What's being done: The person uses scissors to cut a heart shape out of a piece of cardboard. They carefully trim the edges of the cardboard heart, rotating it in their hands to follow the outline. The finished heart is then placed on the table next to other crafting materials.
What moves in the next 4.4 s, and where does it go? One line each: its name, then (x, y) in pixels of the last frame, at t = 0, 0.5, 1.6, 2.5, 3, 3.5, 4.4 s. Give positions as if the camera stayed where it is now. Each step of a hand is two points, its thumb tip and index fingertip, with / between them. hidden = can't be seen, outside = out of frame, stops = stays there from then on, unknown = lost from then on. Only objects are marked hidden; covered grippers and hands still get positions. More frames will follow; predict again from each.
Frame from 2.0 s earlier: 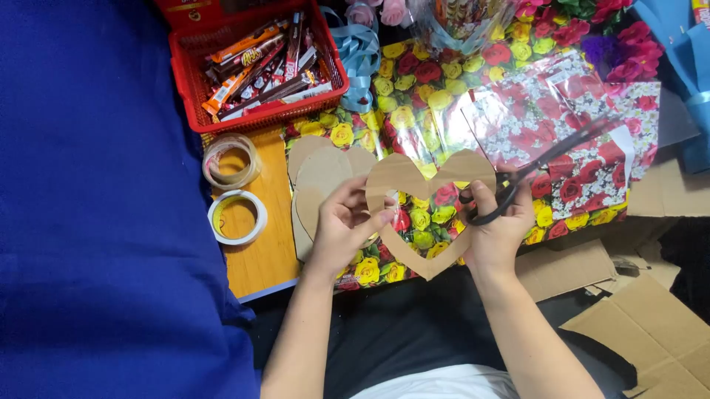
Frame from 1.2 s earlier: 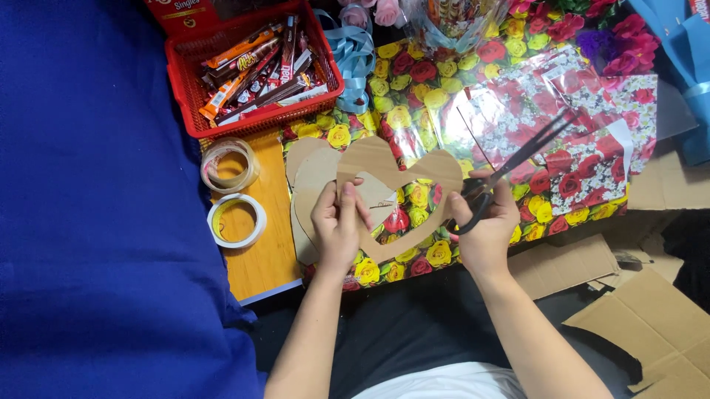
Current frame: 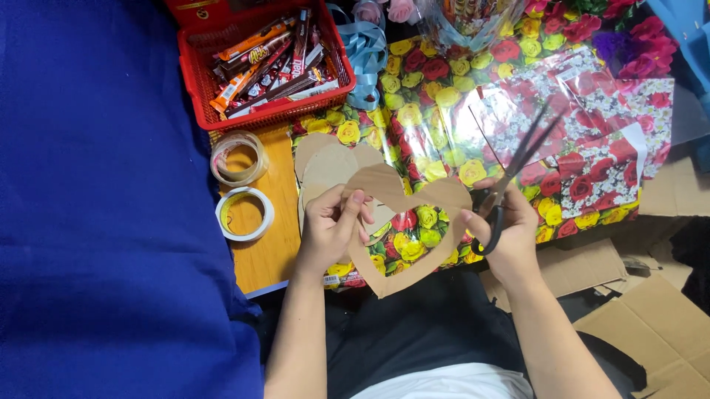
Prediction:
hollow cardboard heart frame: (404, 227) (395, 220) (369, 205) (405, 222) (408, 221) (406, 218) (408, 215)
black-handled scissors: (508, 177) (466, 263) (479, 249) (448, 243) stops
left hand: (359, 194)/(371, 204) (345, 186)/(355, 204) (322, 178)/(323, 184) (370, 188)/(362, 169) (366, 188)/(359, 175) (370, 190)/(358, 177) (368, 196)/(354, 183)
right hand: (460, 213)/(475, 187) (478, 293)/(454, 273) (490, 278)/(463, 249) (441, 267)/(431, 255) (440, 263)/(430, 249) (439, 267)/(427, 250) (434, 270)/(423, 251)

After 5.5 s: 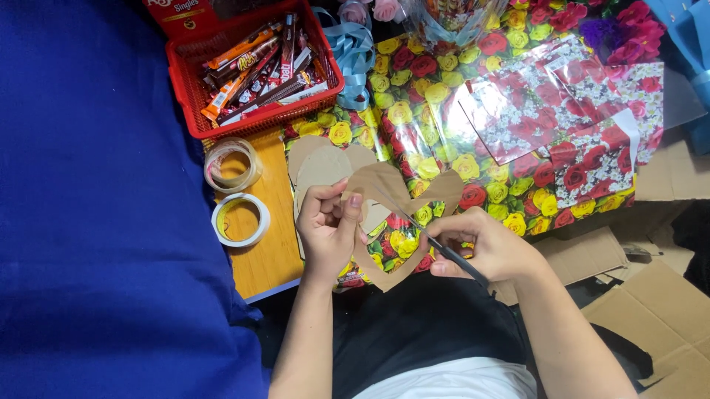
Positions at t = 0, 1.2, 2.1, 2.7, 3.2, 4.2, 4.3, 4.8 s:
left hand: (357, 199)/(348, 186) (356, 198)/(349, 176) (352, 196)/(367, 206) (353, 201)/(367, 208) (360, 204)/(372, 217) (367, 203)/(374, 221) (367, 203)/(374, 221) (372, 208)/(379, 225)
right hand: (426, 269)/(416, 250) (428, 256)/(421, 237) (420, 266)/(414, 243) (413, 270)/(412, 252) (420, 273)/(416, 254) (433, 264)/(427, 244) (435, 266)/(427, 246) (443, 268)/(436, 244)

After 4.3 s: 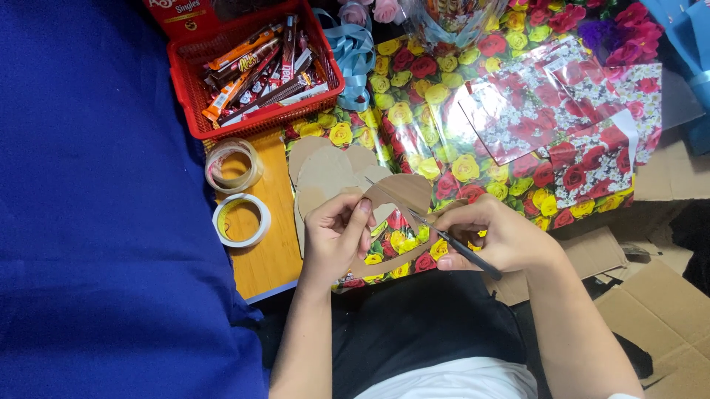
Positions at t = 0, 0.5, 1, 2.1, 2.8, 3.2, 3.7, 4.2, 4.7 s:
hollow cardboard heart frame: (404, 223) (405, 228) (405, 211) (393, 207) (413, 213) (403, 207) (404, 216) (405, 227) (406, 230)
black-handled scissors: (442, 233) (444, 233) (452, 227) (481, 243) (457, 165) (459, 168) (448, 169) stops
left hand: (369, 202)/(376, 220) (374, 207)/(381, 224) (366, 201)/(380, 206) (346, 192)/(353, 207) (375, 197)/(381, 198) (413, 211)/(398, 196) (404, 212)/(408, 209) (405, 212)/(409, 221) (406, 213)/(414, 222)
right hand: (436, 264)/(427, 245) (444, 267)/(437, 243) (445, 257)/(438, 239) (482, 271)/(454, 248) (417, 206)/(424, 173) (416, 206)/(428, 176) (409, 208)/(419, 180) (406, 212)/(416, 185) (405, 213)/(415, 187)

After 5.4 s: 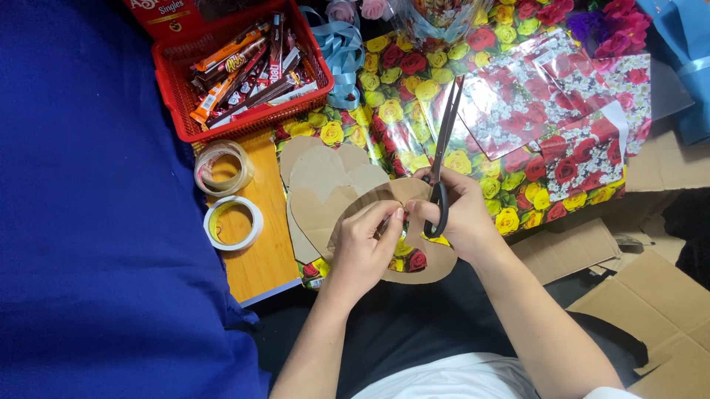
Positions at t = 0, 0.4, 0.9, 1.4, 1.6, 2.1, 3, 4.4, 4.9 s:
hollow cardboard heart frame: (399, 228) (402, 222) (429, 211) (396, 206) (394, 200) (401, 211) (408, 212) (391, 179) (420, 194)
black-handled scissors: (439, 164) (447, 157) (467, 143) (483, 146) (489, 147) (498, 146) (485, 147) (490, 185) (527, 167)
left hand: (397, 210)/(407, 214) (398, 212)/(405, 216) (391, 268)/(392, 252) (348, 190)/(364, 188) (350, 186)/(362, 188) (360, 193)/(364, 203) (366, 199)/(372, 208) (361, 202)/(336, 163) (377, 197)/(353, 174)
right hand: (400, 208)/(410, 183) (410, 202)/(422, 179) (438, 183)/(440, 165) (443, 198)/(451, 169) (437, 190)/(450, 163) (453, 185)/(461, 160) (454, 190)/(455, 160) (438, 226)/(448, 189) (473, 180)/(489, 162)

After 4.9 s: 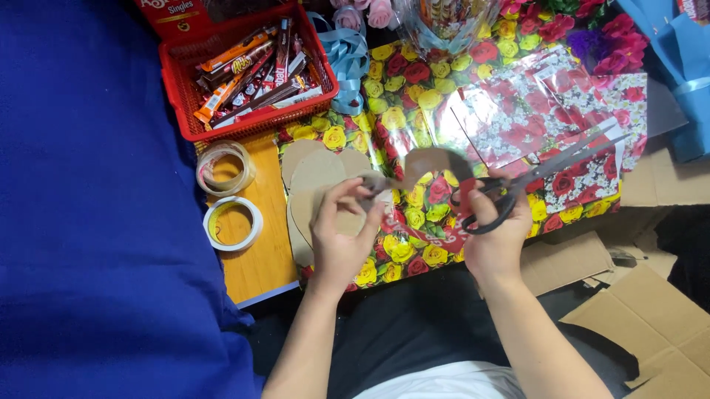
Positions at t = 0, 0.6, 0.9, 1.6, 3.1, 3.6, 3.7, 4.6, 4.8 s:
hollow cardboard heart frame: (422, 202) (402, 223) (405, 229) (398, 242) (412, 195) (417, 191) (418, 192) (415, 198) (413, 196)
black-handled scissors: (527, 180) (491, 186) (487, 185) (459, 185) (405, 255) (400, 247) stops
left hand: (379, 204)/(356, 180) (348, 193)/(363, 199) (359, 196)/(374, 203) (358, 193)/(369, 201) (350, 195)/(369, 218) (355, 194)/(368, 223) (353, 194)/(368, 223) (358, 197)/(368, 225) (357, 199)/(370, 224)
right hand: (474, 190)/(490, 173) (450, 202)/(455, 184) (452, 199)/(455, 183) (443, 204)/(436, 207) (394, 282)/(390, 258) (387, 282)/(390, 253) (390, 280)/(392, 254) (381, 284)/(383, 262) (381, 282)/(381, 262)

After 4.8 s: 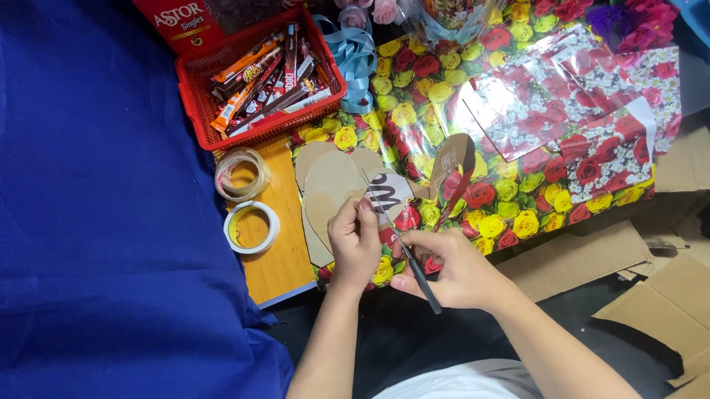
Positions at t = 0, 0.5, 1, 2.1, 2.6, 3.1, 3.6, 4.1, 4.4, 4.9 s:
hollow cardboard heart frame: (419, 194) (391, 182) (376, 193) (410, 206) (407, 195) (397, 177) (397, 177) (393, 189) (393, 179) (430, 182)
black-handled scissors: (406, 248) (414, 247) (468, 236) (500, 160) (506, 142) (463, 104) (446, 108) (433, 123) (468, 116) (534, 136)
left hand: (362, 200)/(377, 224) (334, 193)/(354, 208) (320, 184)/(320, 174) (362, 191)/(351, 169) (365, 190)/(350, 168) (351, 174)/(340, 170) (364, 185)/(345, 176) (359, 188)/(350, 177) (344, 183)/(333, 177) (331, 178)/(333, 182)
right hand: (390, 282)/(390, 261) (398, 272)/(397, 250) (452, 255)/(445, 239) (458, 192)/(468, 170) (458, 173)/(475, 145) (470, 149)/(473, 113) (450, 141)/(450, 111) (436, 154)/(439, 124) (437, 154)/(448, 127) (491, 161)/(505, 142)

